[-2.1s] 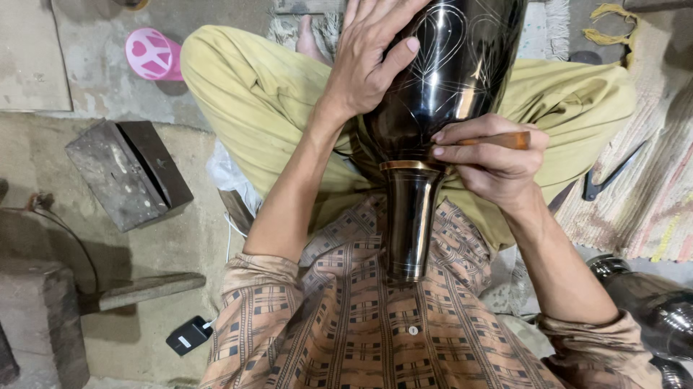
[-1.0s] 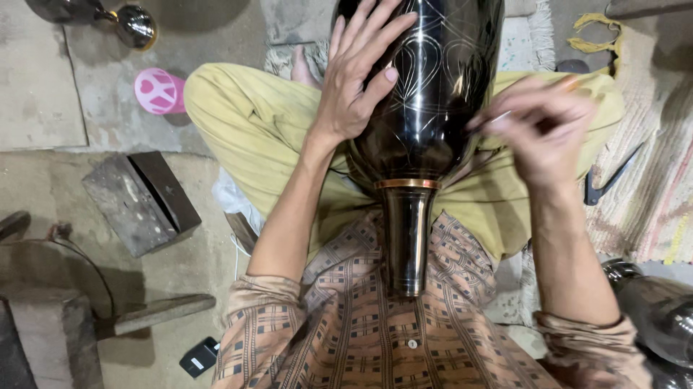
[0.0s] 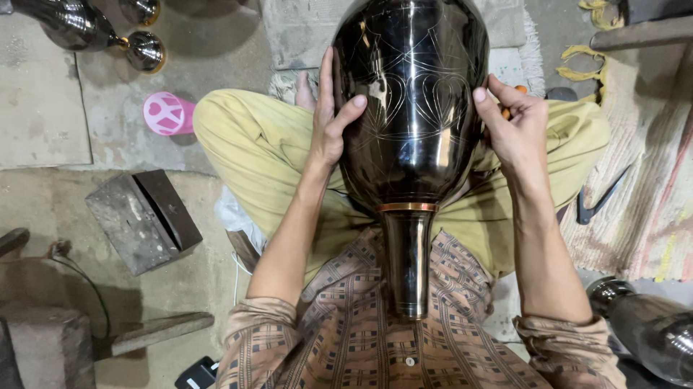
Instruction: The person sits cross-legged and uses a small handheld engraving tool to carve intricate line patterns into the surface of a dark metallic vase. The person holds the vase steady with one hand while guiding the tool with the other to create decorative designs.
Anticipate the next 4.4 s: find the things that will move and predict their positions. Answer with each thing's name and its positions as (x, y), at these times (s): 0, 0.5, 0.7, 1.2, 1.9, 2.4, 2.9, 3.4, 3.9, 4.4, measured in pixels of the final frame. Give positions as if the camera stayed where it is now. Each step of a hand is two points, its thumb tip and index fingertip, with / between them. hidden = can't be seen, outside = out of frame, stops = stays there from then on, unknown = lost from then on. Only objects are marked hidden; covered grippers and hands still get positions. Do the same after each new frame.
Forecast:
orange-handled engraving tool: (507, 112) (483, 116) (476, 115) (471, 115) (472, 114) (476, 117) (482, 124) (484, 131) (485, 138) (487, 142)
left hand: (363, 104)/(330, 51) (392, 84)/(377, 24) (392, 86)/(377, 26) (391, 85)/(375, 25) (406, 81)/(373, 27) stops
right hand: (479, 97)/(484, 84) (444, 137)/(445, 110) (435, 133)/(433, 111) (432, 132)/(430, 130) (432, 134)/(432, 135) (439, 137)/(436, 138) (443, 141)/(440, 145) (442, 146)/(443, 145) (443, 151)/(447, 154) (444, 151)/(449, 154)

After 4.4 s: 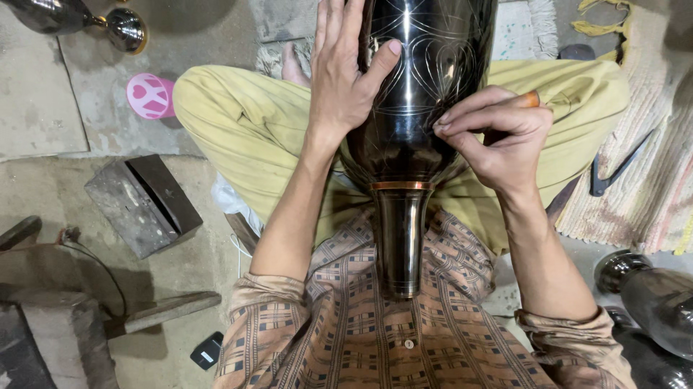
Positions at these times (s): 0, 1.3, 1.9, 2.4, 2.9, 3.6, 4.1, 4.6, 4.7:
orange-handled engraving tool: (491, 112) (494, 136) (492, 150) (491, 155) (488, 165) (479, 173) (478, 174) stops
right hand: (442, 125)/(448, 128) (450, 141)/(456, 147) (452, 148)/(456, 156) (452, 147)/(455, 157) (449, 153)/(456, 163) (440, 160)/(449, 169) (442, 159)/(451, 169) (439, 161)/(446, 173) (438, 162)/(445, 174)

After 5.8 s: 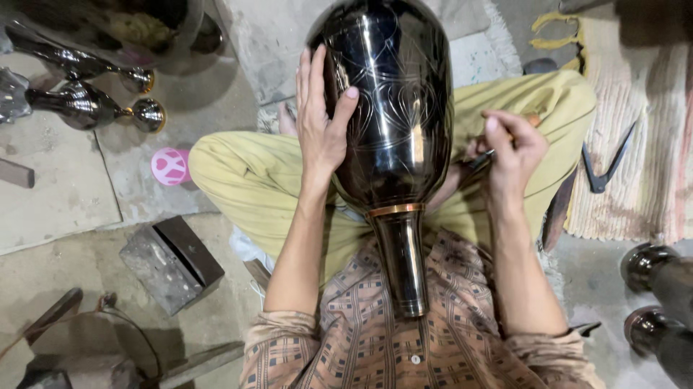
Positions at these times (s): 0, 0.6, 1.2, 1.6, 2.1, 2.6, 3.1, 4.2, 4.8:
orange-handled engraving tool: (494, 150) (483, 77) (494, 134) (490, 138) (485, 135) (470, 148) (470, 155) (468, 161) (465, 164)
left hand: (354, 91)/(319, 50) (328, 105)/(298, 76) (324, 111)/(306, 82) (344, 117)/(317, 78) (353, 119)/(311, 77) (367, 118)/(334, 73) stops
right hand: (494, 118)/(486, 113) (446, 64)/(449, 58) (474, 115)/(474, 94) (462, 130)/(468, 105) (458, 140)/(473, 101) (436, 144)/(446, 124) (436, 144)/(441, 140) (433, 150)/(437, 148) (429, 154)/(433, 152)

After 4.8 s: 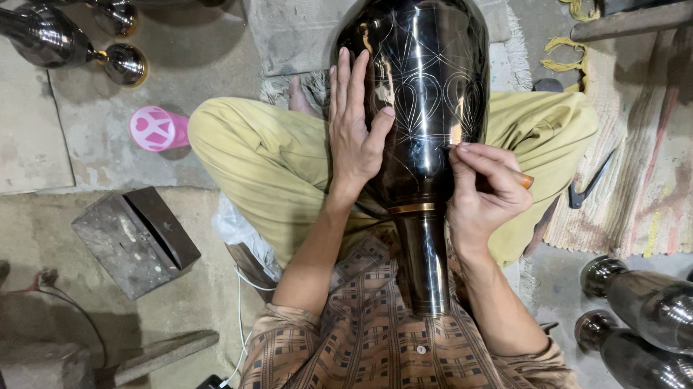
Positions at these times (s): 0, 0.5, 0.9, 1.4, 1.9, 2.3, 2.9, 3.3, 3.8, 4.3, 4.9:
orange-handled engraving tool: (489, 166) (486, 168) (483, 171) (478, 173) (472, 176) (471, 176) (466, 181) (464, 182) (460, 183) (456, 183) (451, 187)
left hand: (392, 107)/(360, 53) (390, 107)/(359, 52) (390, 107)/(359, 53) (388, 106)/(356, 53) (385, 104)/(355, 53) (383, 105)/(354, 53) (383, 104)/(352, 54) (380, 106)/(353, 57) (379, 104)/(348, 57) (377, 102)/(346, 56) (373, 101)/(343, 56)
right hand: (452, 152)/(459, 151) (449, 155)/(454, 155) (447, 157)/(452, 158) (443, 160)/(447, 160) (439, 162)/(442, 165) (436, 163)/(439, 166) (431, 169)/(433, 174) (430, 171)/(431, 177) (426, 176)/(426, 183) (424, 176)/(420, 182) (419, 182)/(418, 191)

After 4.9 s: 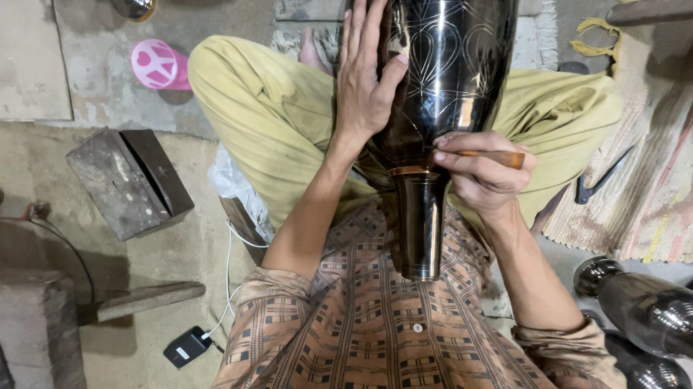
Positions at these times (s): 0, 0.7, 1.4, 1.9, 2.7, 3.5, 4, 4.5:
orange-handled engraving tool: (478, 155) (481, 151) (484, 144) (568, 71) (542, 89) (515, 65) stops
left hand: (403, 55)/outside (403, 54)/outside (404, 55)/outside (399, 51)/outside (386, 48)/(356, 2) (427, 52)/outside stops
right hand: (443, 147)/(441, 155) (444, 148)/(440, 154) (463, 156)/(450, 157) (536, 47)/(542, 36) (515, 79)/(525, 50) (469, 83)/(469, 71) (466, 82)/(465, 76) (468, 83)/(467, 78)

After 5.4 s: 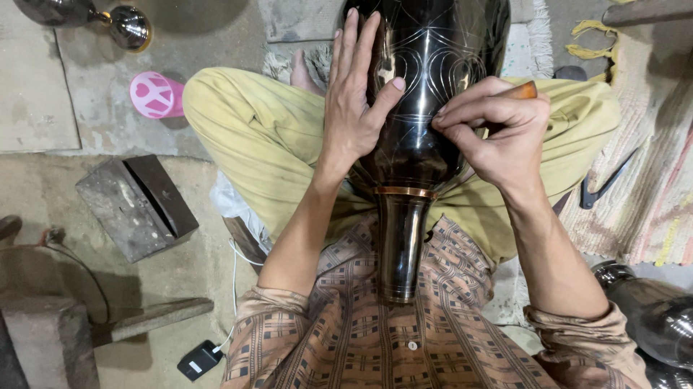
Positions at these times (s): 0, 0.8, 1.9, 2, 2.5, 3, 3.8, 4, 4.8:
orange-handled engraving tool: (489, 105) (496, 116) (500, 136) (500, 139) (501, 145) (501, 151) (498, 168) (496, 176) (490, 185)
right hand: (444, 119)/(443, 119) (450, 130)/(451, 132) (455, 141)/(459, 147) (456, 144)/(458, 150) (460, 148)/(462, 154) (458, 150)/(463, 158) (457, 161)/(463, 171) (456, 165)/(463, 175) (453, 170)/(459, 180)

